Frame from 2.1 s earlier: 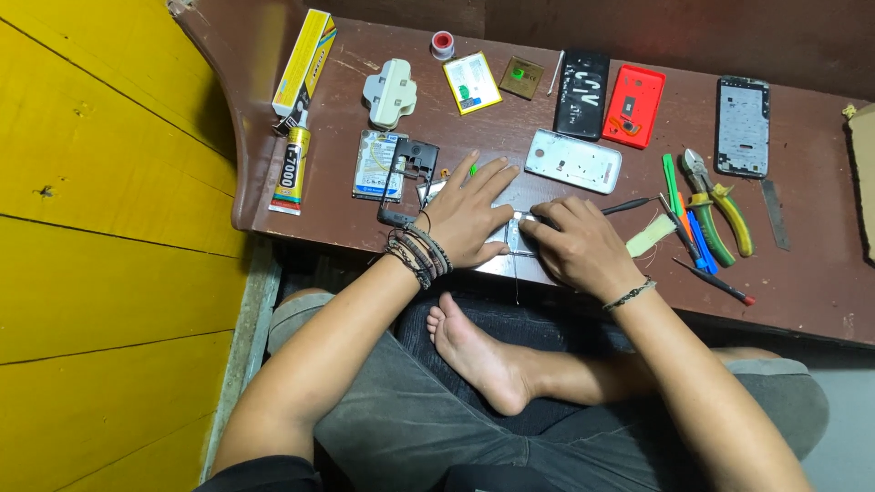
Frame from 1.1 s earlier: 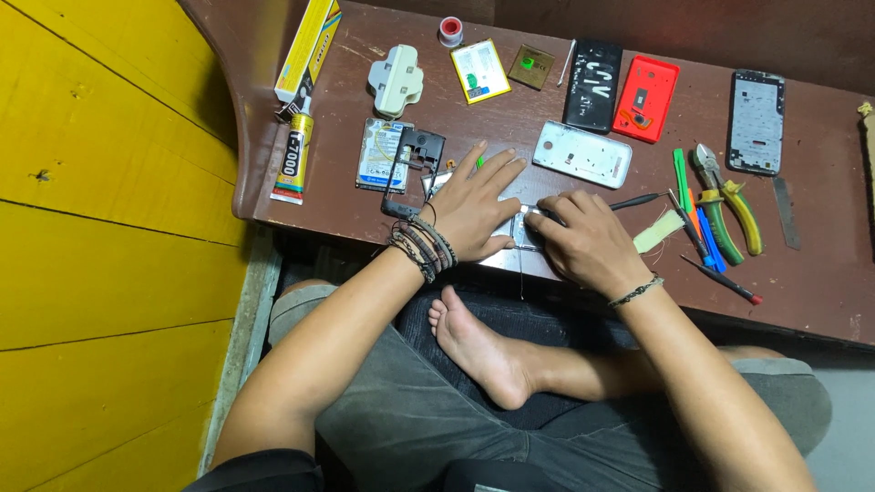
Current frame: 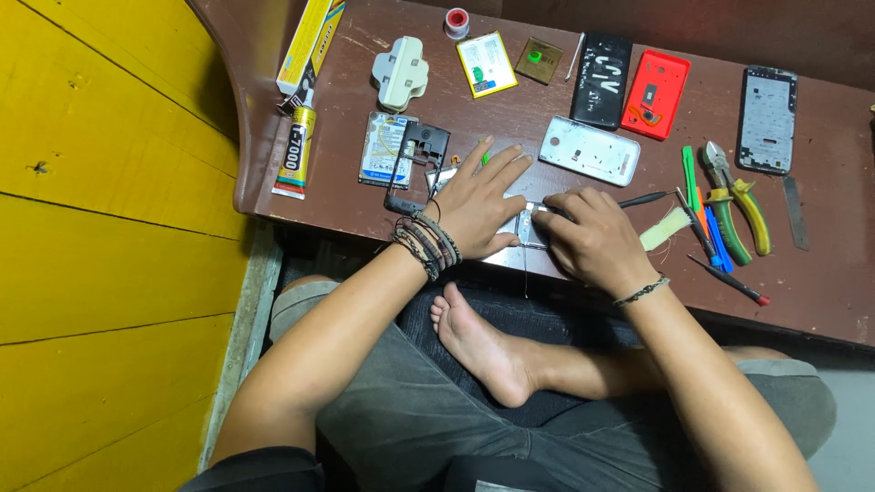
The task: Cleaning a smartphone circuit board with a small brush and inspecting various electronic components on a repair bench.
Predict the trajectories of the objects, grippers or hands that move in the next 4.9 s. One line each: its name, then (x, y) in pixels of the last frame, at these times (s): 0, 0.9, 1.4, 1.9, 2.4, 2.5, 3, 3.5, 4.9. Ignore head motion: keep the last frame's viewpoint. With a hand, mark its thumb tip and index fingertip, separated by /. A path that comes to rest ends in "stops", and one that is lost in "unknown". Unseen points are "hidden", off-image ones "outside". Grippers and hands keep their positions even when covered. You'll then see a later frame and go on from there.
opened smartphone chassis: (535, 228) (539, 230) (547, 231) (566, 222) stops
black screwdriver with red cap: (731, 283) (731, 283) (731, 283) (731, 283) (719, 278) (717, 277) (641, 265) (557, 252) (563, 255)
left hand: (516, 241)/(513, 204) (517, 246)/(521, 205) (527, 256)/(508, 217) (529, 252)/(527, 207) (521, 250)/(520, 208) (519, 250)/(518, 209) (527, 255)/(517, 210) stops
right hand: (549, 225)/(539, 216) (549, 223)/(548, 213) (552, 236)/(551, 217) (611, 244)/(612, 223) (714, 284)/(729, 279) (712, 283)/(728, 280) (617, 274)/(622, 269) (553, 249)/(556, 246) (557, 249)/(558, 248)

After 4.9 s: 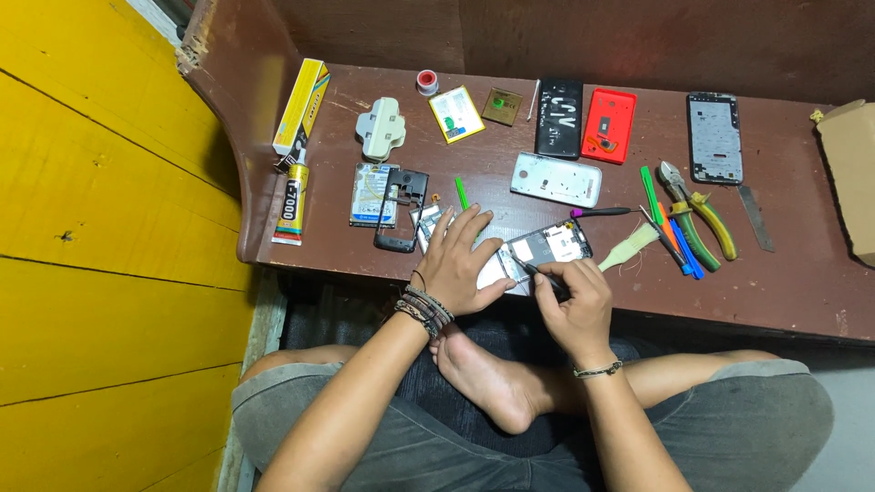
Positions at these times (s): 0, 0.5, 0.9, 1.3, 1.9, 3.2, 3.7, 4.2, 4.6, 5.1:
black screwdriver with red cap: (545, 277) (545, 279) (545, 279) (545, 280) (544, 280) (533, 287) (532, 286) (531, 288) (531, 289) (537, 294)
left hand: (512, 280)/(498, 242) (513, 281)/(497, 242) (513, 281)/(498, 243) (514, 282)/(499, 243) (515, 283)/(497, 245) (516, 281)/(508, 251) (515, 283)/(512, 247) stops
right hand: (539, 273)/(540, 272) (538, 274)/(540, 272) (537, 274)/(538, 272) (537, 276)/(539, 272) (537, 277)/(538, 275) (529, 282)/(530, 279) stops

